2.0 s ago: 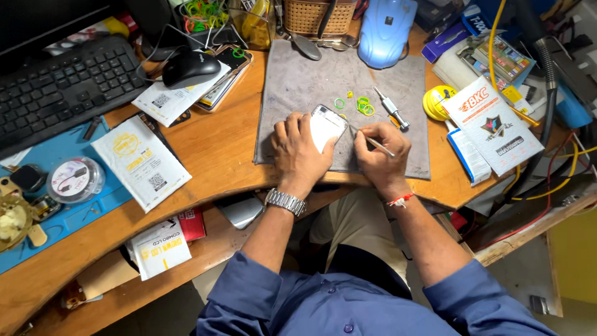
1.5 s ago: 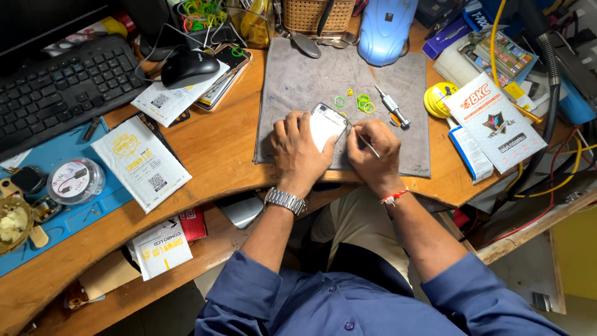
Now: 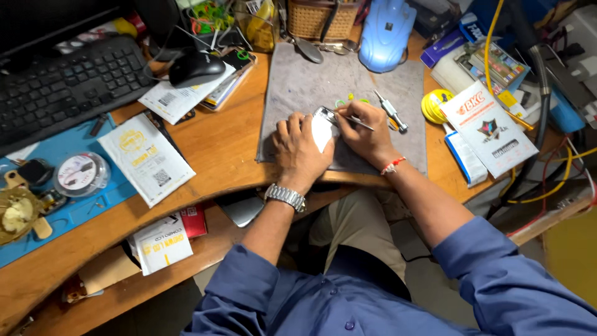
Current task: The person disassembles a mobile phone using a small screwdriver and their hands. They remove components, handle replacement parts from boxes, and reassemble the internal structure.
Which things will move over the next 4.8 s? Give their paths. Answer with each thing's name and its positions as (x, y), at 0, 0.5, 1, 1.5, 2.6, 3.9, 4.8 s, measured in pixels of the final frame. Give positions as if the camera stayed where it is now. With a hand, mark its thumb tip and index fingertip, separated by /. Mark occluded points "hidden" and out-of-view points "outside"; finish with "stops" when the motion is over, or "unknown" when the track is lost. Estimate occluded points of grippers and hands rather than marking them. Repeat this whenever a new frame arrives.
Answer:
thin metal scalpel tool: (354, 120) (361, 118) (350, 104) (351, 104) (404, 117) (391, 168) (390, 166)
left hand: (334, 140)/(310, 115) (332, 138)/(308, 115) (333, 137)/(306, 114) (335, 141)/(311, 118) (342, 144)/(306, 114) (338, 159)/(306, 126) (338, 158)/(299, 122)
right hand: (341, 116)/(344, 112) (343, 116)/(346, 115) (331, 107)/(335, 106) (338, 105)/(346, 106) (379, 108)/(386, 108) (375, 159)/(376, 156) (373, 155)/(377, 155)

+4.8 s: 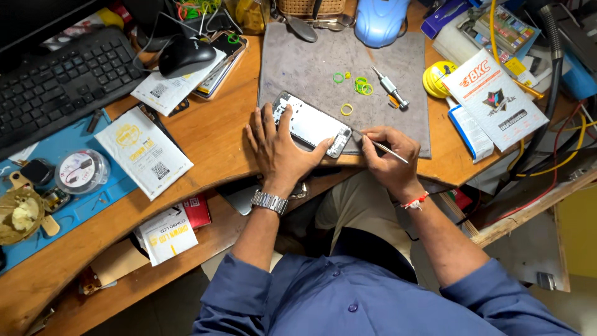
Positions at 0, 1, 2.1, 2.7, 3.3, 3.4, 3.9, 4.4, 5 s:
opened phone frame with silver plate: (312, 125) (307, 122) (298, 118) (295, 122) (299, 122) (299, 122) stops
thin metal scalpel tool: (382, 148) (372, 136) (327, 109) (305, 96) (312, 89) (312, 89) (310, 92) (303, 102) (304, 97)
right hand: (366, 138)/(369, 138) (350, 126)/(352, 123) (315, 106)/(314, 100) (294, 96)/(296, 92) (292, 89)/(298, 94) (292, 89)/(300, 95) (293, 91)/(297, 91) (289, 99)/(293, 98) (290, 95)/(295, 93)

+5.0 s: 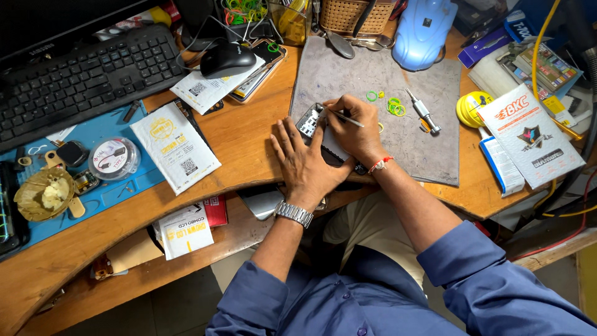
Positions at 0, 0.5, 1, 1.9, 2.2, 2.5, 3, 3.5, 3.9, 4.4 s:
right hand: (328, 112)/(333, 111) (321, 119)/(327, 119) (319, 119)/(324, 119) (321, 118)/(323, 118) (321, 116)/(325, 118) (321, 114)/(325, 117) (318, 116)/(324, 118) (319, 117)/(325, 119) (318, 118)/(322, 117) (323, 109)/(328, 110)

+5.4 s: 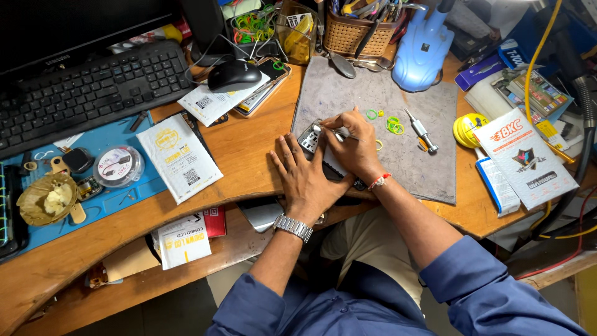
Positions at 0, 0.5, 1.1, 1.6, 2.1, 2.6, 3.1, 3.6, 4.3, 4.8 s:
opened phone frame with silver plate: (329, 155) (330, 153) (328, 153) (329, 152) (332, 150) (337, 158) (331, 154) (356, 126) (416, 102) (389, 123)
thin metal scalpel tool: (340, 133) (341, 136) (340, 136) (339, 136) (359, 121) (423, 148) (436, 166) stops
left hand: (355, 177)/(319, 131) (355, 178)/(319, 132) (355, 179)/(317, 133) (354, 178)/(317, 132) (354, 175)/(321, 129) (347, 171)/(314, 131) (303, 158)/(279, 129) (311, 159)/(281, 125) (335, 163)/(305, 123) (342, 161)/(305, 123)
right hand: (326, 129)/(331, 128) (322, 133)/(329, 133) (320, 132)/(326, 133) (321, 134)/(325, 134) (339, 116)/(339, 115) (417, 159)/(428, 148) (340, 170)/(359, 150) (374, 148)/(372, 142) (411, 127)/(424, 123) (394, 139)/(403, 132)

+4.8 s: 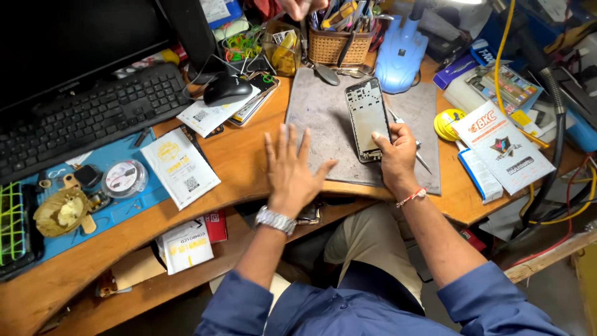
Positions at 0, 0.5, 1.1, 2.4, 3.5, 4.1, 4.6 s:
opened phone frame with silver plate: (369, 119) (338, 125) (330, 140) (332, 147) (329, 153) (328, 150) (331, 156)
left hand: (328, 157)/(292, 127) (369, 134)/(318, 118) (339, 159)/(318, 113) (335, 164)/(314, 127) (336, 168)/(317, 133) (334, 168)/(316, 132) (338, 171)/(319, 135)
right hand: (376, 134)/(383, 127) (342, 158)/(344, 137) (373, 70)/(377, 63) (474, 95)/(472, 98) (467, 169)/(449, 152) (339, 161)/(345, 153) (349, 159)/(352, 159)

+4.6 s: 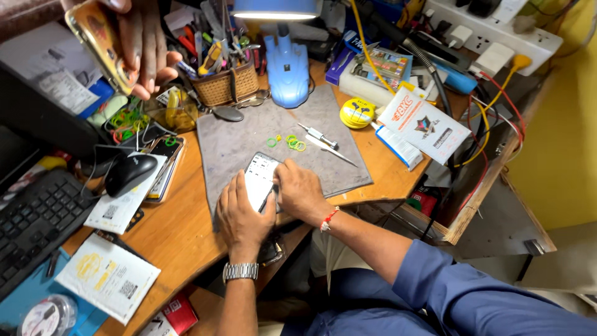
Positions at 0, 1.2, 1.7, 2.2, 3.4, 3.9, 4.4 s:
opened phone frame with silver plate: (258, 184) (249, 179) (245, 181) (247, 178) (248, 181) (249, 184) (239, 187)
blue and white glue tube: (399, 147) (399, 147) (399, 147) (399, 147) hidden hidden (372, 117)
left hand: (272, 195)/(239, 170) (257, 190)/(232, 177) (254, 189)/(232, 177) (256, 192)/(235, 179) (254, 197)/(230, 187) (256, 201)/(233, 186) outside
right hand: (276, 180)/(278, 178) (325, 125)/(328, 120) (222, 77)/(227, 65) (265, 79)/(270, 70) (394, 128)/(397, 119) unknown

